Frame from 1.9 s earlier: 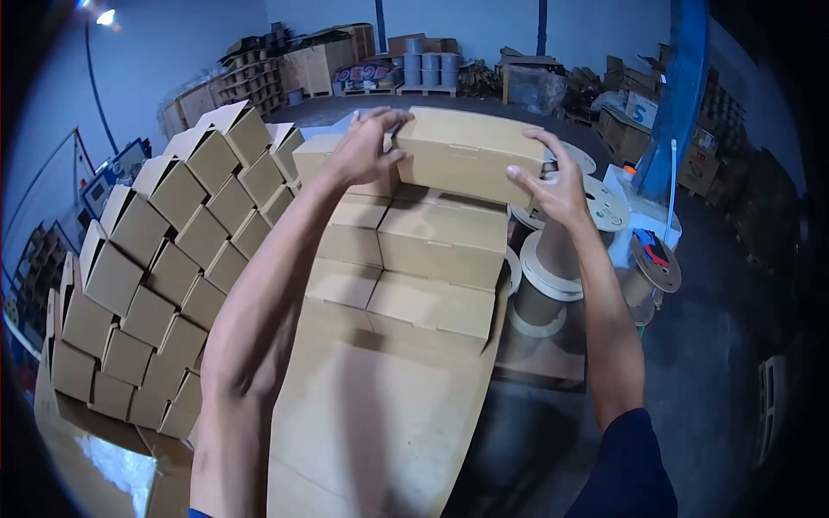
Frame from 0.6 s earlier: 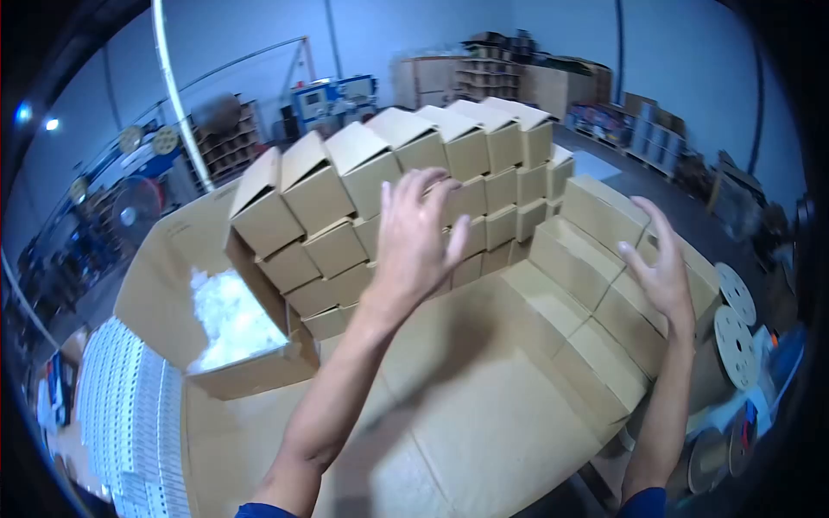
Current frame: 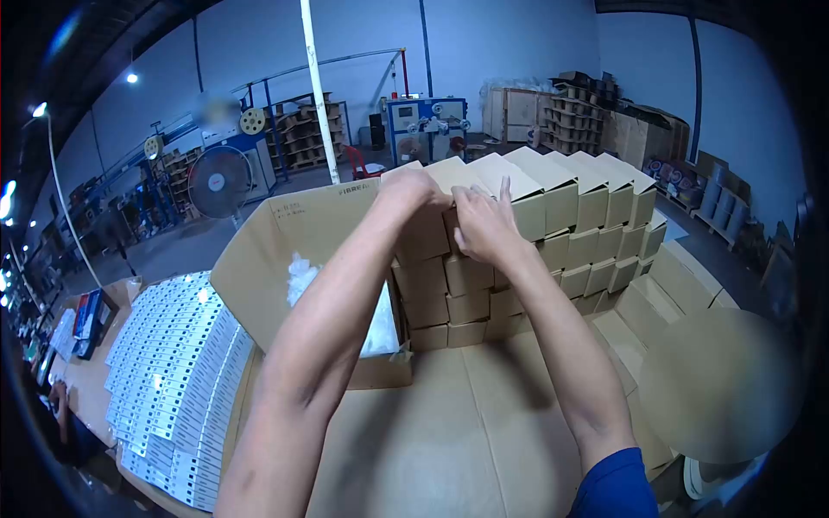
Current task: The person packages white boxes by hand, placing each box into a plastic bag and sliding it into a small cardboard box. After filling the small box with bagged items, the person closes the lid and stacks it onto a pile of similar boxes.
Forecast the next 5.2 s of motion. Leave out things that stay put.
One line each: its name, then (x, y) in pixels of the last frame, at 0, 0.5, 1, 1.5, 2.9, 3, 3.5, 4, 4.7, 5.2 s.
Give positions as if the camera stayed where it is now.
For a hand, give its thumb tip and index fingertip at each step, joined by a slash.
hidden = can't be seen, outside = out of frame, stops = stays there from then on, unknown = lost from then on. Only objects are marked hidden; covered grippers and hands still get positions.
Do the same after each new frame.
small brown cardboard box: (417, 220) (410, 224) (356, 423) (361, 485) (367, 390) stops
small white box with logo: hidden hidden hidden hidden hidden hidden hidden (156, 433) (186, 446) (318, 302)
left hand: (447, 208)/(421, 190) (449, 180)/(392, 158) (293, 474)/(290, 404) (301, 464)/(297, 456) (312, 386)/(310, 376) (312, 387)/(311, 377) (245, 474)/(226, 456) (165, 453)/(155, 435) (198, 474)/(190, 463) (298, 313)/(290, 302)
right hand: (467, 230)/(464, 196) (473, 230)/(467, 179) (429, 429)/(439, 320) outside/(420, 467) (437, 379)/(443, 369) (436, 380)/(447, 368) (300, 448)/(295, 413) (185, 444)/(158, 413) (200, 457)/(198, 433) (320, 315)/(314, 311)

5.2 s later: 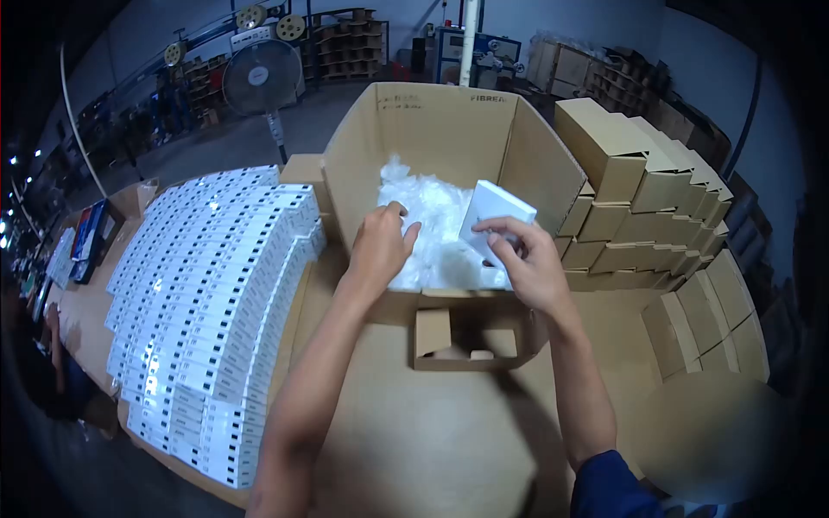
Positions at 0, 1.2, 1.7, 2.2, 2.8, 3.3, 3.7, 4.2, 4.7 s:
small white box with logo: (496, 223) (509, 372) (514, 443) (507, 449) (506, 453) (498, 460) (504, 446) (527, 429) (488, 459)
clear plastic bag: hidden (456, 403) (454, 460) (464, 476) (486, 485) (464, 478) (458, 460) (469, 469) (460, 469)
left hand: (414, 230)/(402, 215) (395, 385)/(395, 363) (430, 453)/(426, 450) (432, 466)/(412, 450) (480, 476)/(476, 473) (458, 446)/(448, 435) (475, 495)/(453, 443) (470, 487)/(453, 453) (465, 485)/(448, 451)
right hand: (490, 241)/(478, 233) (507, 398)/(494, 410) (507, 457)/(495, 446) (493, 467)/(491, 464) (493, 472)/(495, 467) (483, 481)/(487, 476) (483, 472)/(487, 466) (541, 442)/(573, 422) (505, 450)/(519, 429)

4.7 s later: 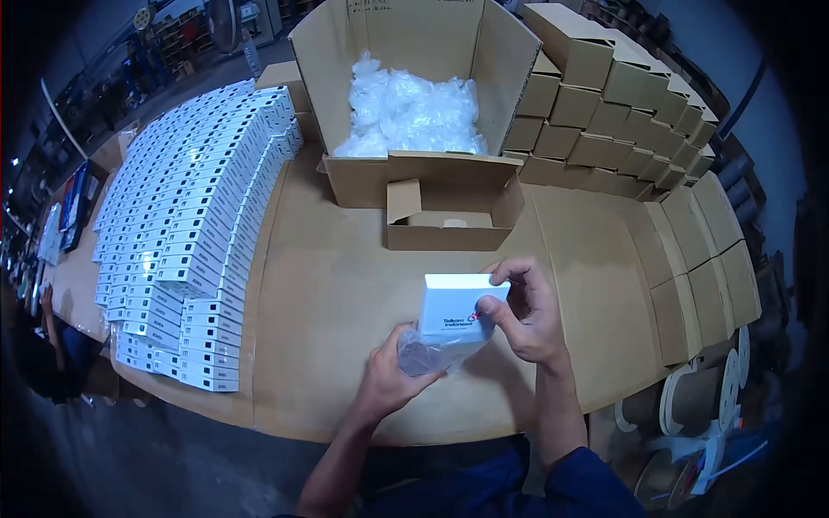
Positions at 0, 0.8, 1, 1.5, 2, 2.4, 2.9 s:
small white box with logo: (460, 311) (427, 312) (430, 319) (431, 323) (430, 327) stops
clear plastic bag: (438, 350) (423, 343) (424, 339) (429, 323) (429, 323) (426, 326) (431, 334)
left hand: (444, 369)/(424, 328) (391, 326)/(406, 309) (387, 325)/(405, 311) (384, 316)/(397, 291) (399, 313)/(418, 315) (386, 309)/(403, 313) (417, 344)/(422, 324)
right hand: (479, 303)/(492, 279) (461, 317)/(452, 313) (463, 314)/(456, 311) (445, 334)/(451, 297) (454, 317)/(444, 315) (441, 347)/(432, 322) (446, 341)/(442, 317)

